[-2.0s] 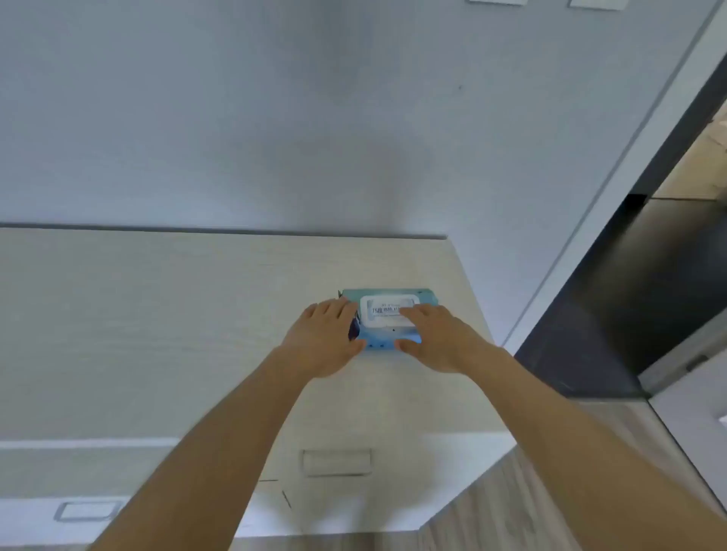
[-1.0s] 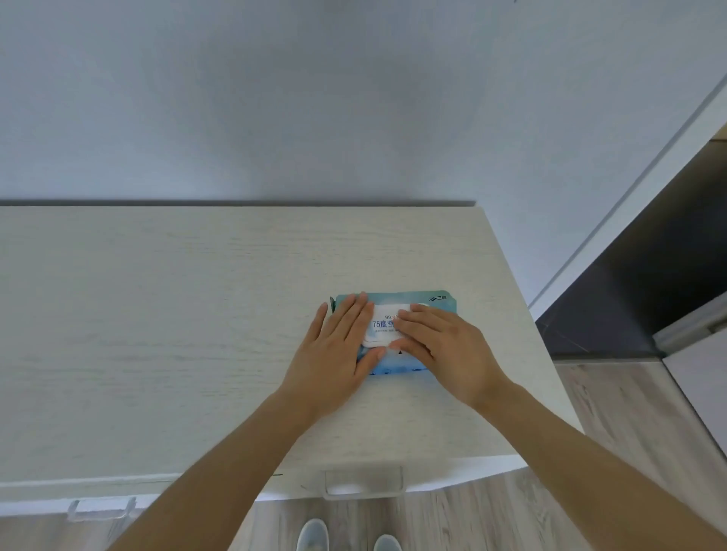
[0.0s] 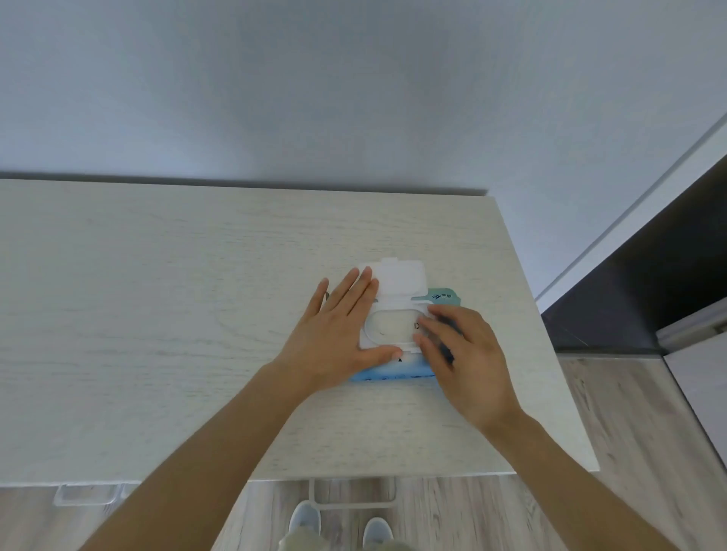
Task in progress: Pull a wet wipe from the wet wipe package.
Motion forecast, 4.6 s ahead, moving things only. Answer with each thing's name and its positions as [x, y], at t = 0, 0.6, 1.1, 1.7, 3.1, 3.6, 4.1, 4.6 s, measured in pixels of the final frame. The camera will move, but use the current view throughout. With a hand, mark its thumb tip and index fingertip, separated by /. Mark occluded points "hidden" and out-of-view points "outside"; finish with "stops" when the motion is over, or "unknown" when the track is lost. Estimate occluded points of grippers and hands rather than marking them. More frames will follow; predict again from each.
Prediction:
left hand: [398, 345]/[373, 268] [400, 344]/[375, 276] [404, 340]/[380, 281] [383, 336]/[381, 290] stops
right hand: [423, 335]/[425, 320] [410, 332]/[414, 327] [382, 307]/[384, 316] [395, 329]/[397, 324] [393, 310]/[383, 300] [389, 319]/[388, 316] [388, 324]/[384, 320] [392, 308]/[388, 307]

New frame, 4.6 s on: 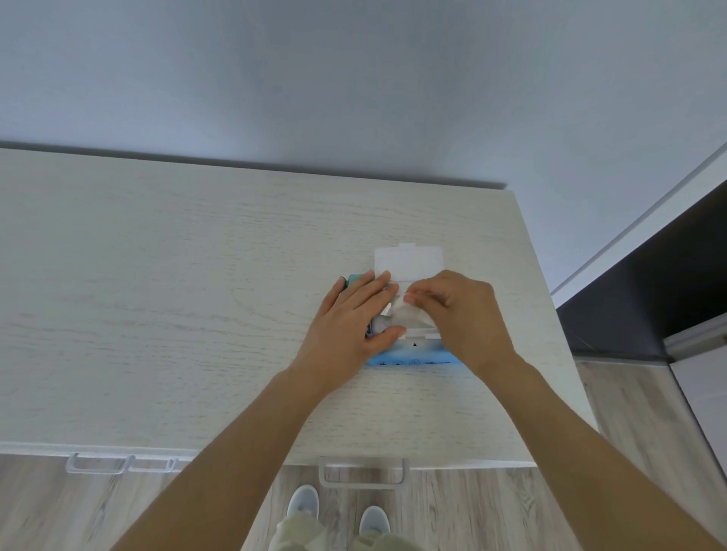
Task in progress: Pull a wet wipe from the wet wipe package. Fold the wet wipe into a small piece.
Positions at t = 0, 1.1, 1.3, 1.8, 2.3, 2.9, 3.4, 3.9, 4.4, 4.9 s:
blue wet wipe package with white flip lid: [409, 322] [409, 321] [414, 320] [425, 304] [429, 300] [432, 303] [428, 305] [425, 300] stops
white wet wipe: [409, 311] [411, 310] [467, 264] [476, 288] [477, 288] [470, 298] [537, 305] [480, 332] [446, 330] [407, 398]
left hand: [402, 325]/[396, 275] [400, 324]/[395, 275] [400, 324]/[395, 276] [406, 299]/[382, 234] [446, 331]/[438, 285] [423, 287]/[414, 261] [416, 320]/[406, 304] [479, 346]/[445, 279] [391, 295]/[400, 299] [380, 392]/[369, 347]
right hand: [410, 294]/[405, 292] [414, 298]/[412, 294] [474, 241]/[472, 240] [482, 275]/[483, 277] [488, 272]/[492, 273] [481, 287]/[483, 285] [550, 287]/[556, 284] [489, 320]/[492, 319] [469, 303]/[474, 302] [438, 400]/[442, 390]

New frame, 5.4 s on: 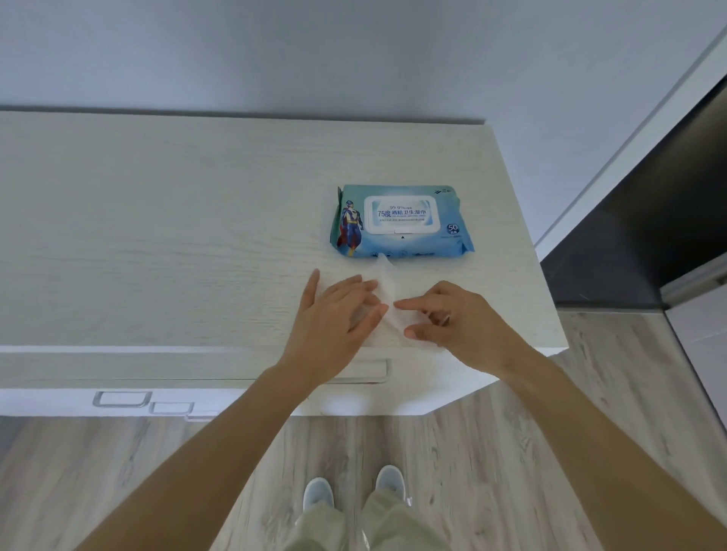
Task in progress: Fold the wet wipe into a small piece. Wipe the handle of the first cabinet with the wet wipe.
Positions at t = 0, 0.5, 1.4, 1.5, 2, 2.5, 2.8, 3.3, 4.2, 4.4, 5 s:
white wet wipe: [393, 304] [399, 311] [405, 301] [406, 299] [405, 303] [386, 310] [386, 299] [375, 331] [404, 372] [401, 368] [389, 382]
left hand: [381, 304]/[377, 303] [407, 333]/[381, 299] [406, 317]/[396, 283] [408, 312]/[396, 283] [392, 300]/[388, 281] [365, 314]/[369, 306] [343, 330]/[349, 315] [290, 368]/[295, 332] [321, 376]/[294, 345] [339, 359]/[294, 348] [334, 353]/[287, 342]
right hand: [402, 329]/[392, 299] [390, 316]/[411, 303] [410, 315]/[406, 281] [411, 311]/[408, 285] [408, 290]/[412, 283] [385, 293]/[401, 287] [382, 304]/[388, 290] [377, 332]/[373, 315] [411, 378]/[405, 364] [402, 369]/[396, 360] [392, 385]/[395, 372]

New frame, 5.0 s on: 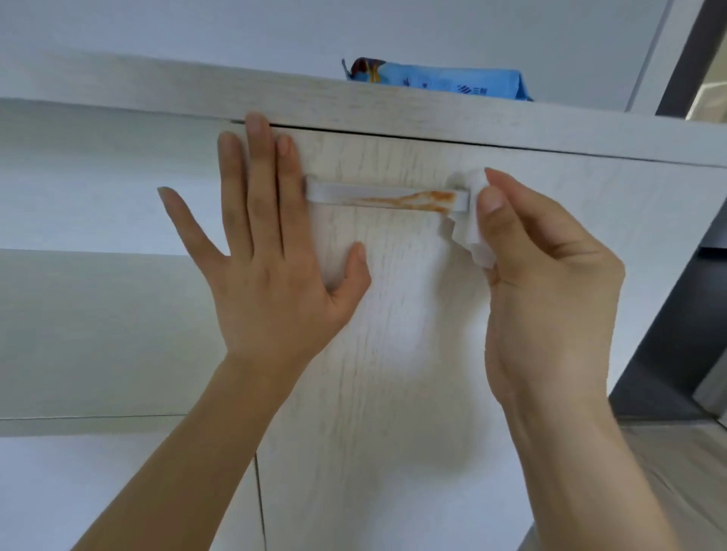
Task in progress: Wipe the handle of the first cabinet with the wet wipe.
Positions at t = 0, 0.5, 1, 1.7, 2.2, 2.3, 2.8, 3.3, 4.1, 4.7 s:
white wet wipe: [474, 216] [476, 207] [456, 206] [436, 201] [440, 197] [428, 193] [427, 196] [422, 197] [391, 195] [380, 189]
left hand: [348, 222]/[264, 137] [349, 224]/[267, 136] [350, 226]/[264, 134] [334, 237]/[271, 154] [318, 241]/[272, 161] [316, 242]/[274, 163] [318, 248]/[275, 168] [318, 249]/[274, 169] [318, 250]/[276, 170] [318, 252]/[281, 171]
right hand: [487, 195]/[488, 171] [475, 214]/[509, 160] [467, 212]/[475, 178] [447, 201]/[447, 173] [458, 201]/[465, 169] [433, 200]/[438, 168] [438, 197]/[433, 170] [426, 194]/[422, 171] [390, 192]/[391, 171] [382, 195]/[385, 160]

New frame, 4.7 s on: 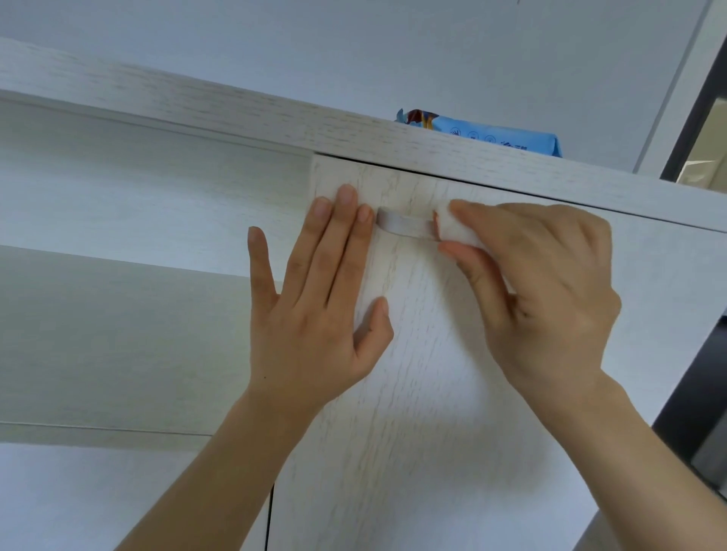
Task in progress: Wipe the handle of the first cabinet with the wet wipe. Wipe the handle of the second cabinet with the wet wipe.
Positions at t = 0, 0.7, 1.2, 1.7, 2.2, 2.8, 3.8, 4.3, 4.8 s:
white wet wipe: [454, 227] [467, 234] [424, 229] [410, 220] [465, 224] [391, 229] [544, 237] [453, 260] [199, 318]
left hand: [371, 280]/[352, 202] [366, 280]/[347, 204] [363, 281]/[345, 209] [360, 284]/[344, 210] [359, 288]/[336, 209] [357, 284]/[335, 209] [354, 284]/[328, 207] [353, 292]/[328, 211] [153, 401]/[136, 337]
right hand: [455, 233]/[463, 202] [465, 232]/[468, 203] [425, 220]/[425, 205] [411, 219]/[412, 201] [443, 213]/[454, 193] [381, 214]/[377, 196] [547, 233]/[550, 214] [424, 238]/[439, 216] [163, 317]/[155, 298]

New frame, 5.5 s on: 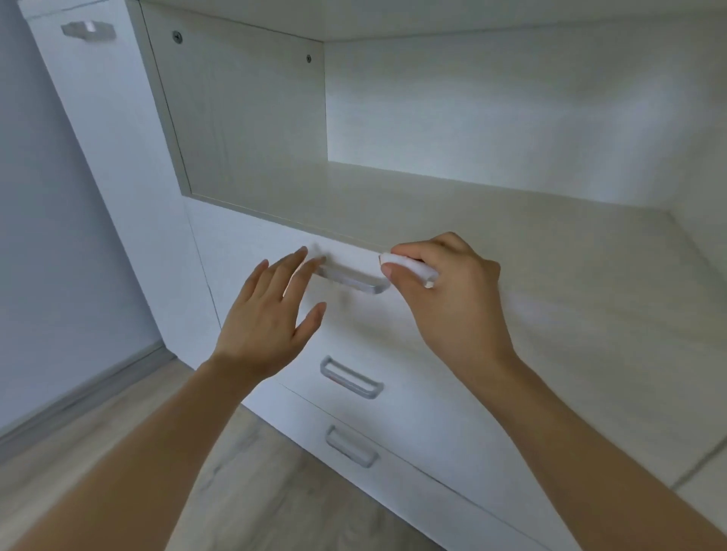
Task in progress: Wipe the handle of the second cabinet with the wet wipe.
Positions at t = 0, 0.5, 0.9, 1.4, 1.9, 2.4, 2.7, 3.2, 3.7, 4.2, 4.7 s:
white wet wipe: [407, 267] [383, 268] [376, 291] [380, 298] [378, 292] [403, 297] [386, 292] [367, 293] [360, 290] [364, 286] [355, 283]
left hand: [322, 299]/[313, 261] [318, 285]/[328, 258] [324, 286]/[327, 255] [317, 297]/[318, 253] [333, 308]/[316, 254] [332, 309]/[318, 253] [333, 310]/[313, 252] [328, 300]/[309, 244] stops
right hand: [389, 261]/[383, 255] [369, 255]/[378, 243] [368, 280]/[370, 269] [373, 289]/[380, 274] [380, 291]/[376, 279] [405, 294]/[404, 284] [385, 290]/[390, 276] [359, 288]/[369, 276] [364, 295]/[369, 280] [369, 294]/[374, 276] [362, 292]/[368, 276]

